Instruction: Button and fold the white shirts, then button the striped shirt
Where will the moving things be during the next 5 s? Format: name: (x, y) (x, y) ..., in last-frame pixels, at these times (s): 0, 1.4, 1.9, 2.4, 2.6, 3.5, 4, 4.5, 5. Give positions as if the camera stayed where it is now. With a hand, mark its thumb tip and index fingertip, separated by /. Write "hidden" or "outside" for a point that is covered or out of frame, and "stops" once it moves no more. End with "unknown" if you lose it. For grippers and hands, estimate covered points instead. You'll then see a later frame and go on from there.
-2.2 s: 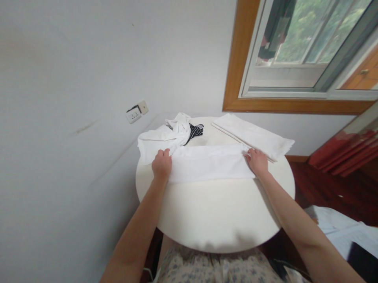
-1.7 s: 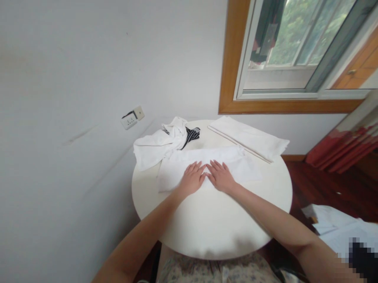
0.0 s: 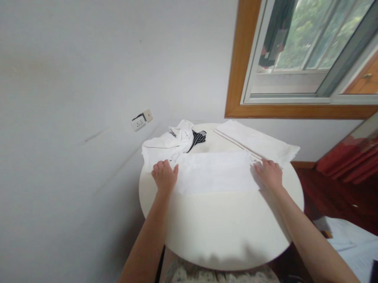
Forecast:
folded white shirt: (216, 172) (261, 156) (256, 136) (254, 138) (253, 139) (259, 141) stops
crumpled white shirt: (168, 144) (168, 144) (168, 144) (168, 144) (168, 144) (167, 145) (167, 135) (183, 156) (182, 161)
left hand: (177, 165)/(169, 161) (212, 144)/(216, 140) (227, 119)/(223, 111) (225, 152)/(227, 144) (220, 162)/(223, 154) (183, 146)/(180, 144) (175, 136)/(173, 129) (189, 175)/(191, 170) (200, 176)/(196, 164)
right hand: (256, 165)/(262, 161) (296, 137)/(300, 129) (276, 140)/(283, 138) (281, 148)/(292, 140) (282, 150)/(284, 142) (224, 167)/(219, 164) (224, 167)/(219, 164) (224, 167)/(218, 164) (211, 178)/(207, 168)

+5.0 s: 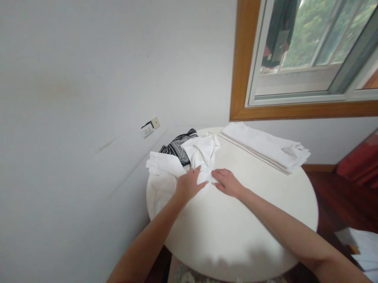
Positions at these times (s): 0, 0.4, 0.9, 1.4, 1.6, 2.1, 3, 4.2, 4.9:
crumpled white shirt: (186, 167) (185, 171) (189, 174) (200, 186) (205, 193) (204, 201) (219, 211) stops
left hand: (205, 181)/(200, 169) (194, 165)/(196, 169) (182, 170)/(180, 172) (175, 183)/(174, 186) (173, 186)/(171, 190) (209, 173)/(206, 160) (203, 163)/(197, 158) (217, 168)/(215, 158) (232, 167)/(233, 158)
right hand: (215, 183)/(212, 173) (213, 186)/(207, 180) (221, 184)/(218, 180) (246, 181)/(241, 183) (260, 175)/(255, 177) (228, 200)/(220, 189) (256, 171)/(253, 167) (245, 148)/(246, 147) (241, 145)/(244, 147)

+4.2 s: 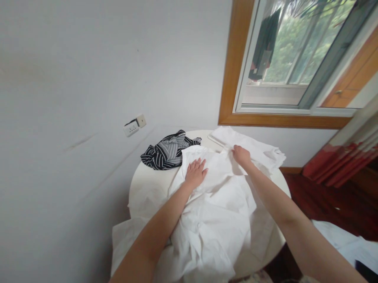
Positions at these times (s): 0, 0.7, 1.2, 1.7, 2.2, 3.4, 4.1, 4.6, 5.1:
crumpled white shirt: (210, 215) (209, 213) (212, 213) (211, 213) (211, 214) (213, 212) (215, 210) stops
left hand: (207, 170)/(205, 160) (221, 169)/(222, 161) (213, 165)/(215, 162) (207, 158)/(206, 160) (198, 156)/(198, 158) (199, 158)/(199, 157) stops
right hand: (233, 151)/(234, 150) (230, 149)/(232, 150) (214, 160)/(215, 161) (210, 167)/(210, 165) (235, 179)/(236, 179) (218, 167)/(218, 166) (227, 156)/(229, 161) unknown

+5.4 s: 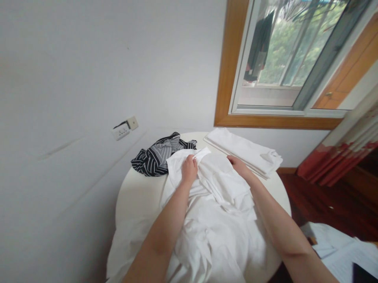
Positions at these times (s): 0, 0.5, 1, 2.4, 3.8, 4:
right hand: (224, 165)/(224, 166) (237, 151)/(237, 154) (242, 162)/(238, 162) (242, 164)/(242, 168) (248, 186)/(248, 180) (248, 180)/(244, 173)

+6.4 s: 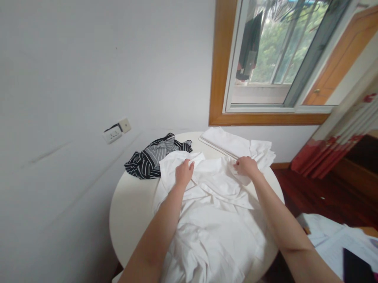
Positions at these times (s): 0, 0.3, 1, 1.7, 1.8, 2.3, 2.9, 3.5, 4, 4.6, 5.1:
left hand: (193, 163)/(190, 162) (194, 161)/(190, 162) (205, 159)/(201, 158) (206, 156)/(205, 152) (206, 156)/(205, 152) (195, 155)/(196, 155) (189, 168)/(191, 166) (172, 164)/(162, 168) (188, 169)/(192, 161) (201, 180)/(203, 175) (185, 163)/(186, 165)
right hand: (234, 163)/(238, 165) (255, 145)/(255, 145) (218, 162)/(218, 162) (216, 168)/(219, 161) (217, 168)/(219, 161) (221, 168)/(220, 163) (199, 174)/(200, 165) unknown

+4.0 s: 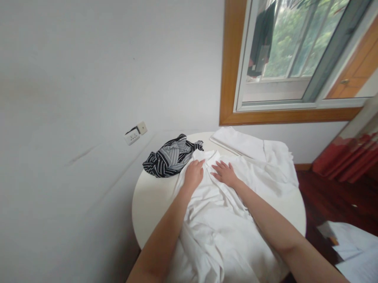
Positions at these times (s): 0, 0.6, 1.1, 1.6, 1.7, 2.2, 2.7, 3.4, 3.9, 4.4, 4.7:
left hand: (200, 168)/(204, 161) (213, 179)/(214, 174) (197, 163)/(198, 165) (184, 157)/(184, 159) (186, 158)/(185, 159) (195, 154)/(191, 159) (190, 154)/(186, 155) (197, 151)/(193, 153) (199, 161)/(196, 160) (192, 181)/(192, 183) (208, 174)/(207, 176)
right hand: (212, 174)/(213, 166) (214, 165)/(215, 167) (213, 169)/(212, 167) (213, 170)/(211, 165) (213, 171)/(211, 165) (213, 171)/(211, 166) (210, 174)/(210, 167) (211, 174)/(211, 167) (211, 173)/(211, 166) (215, 172)/(213, 167) (214, 172)/(213, 166)

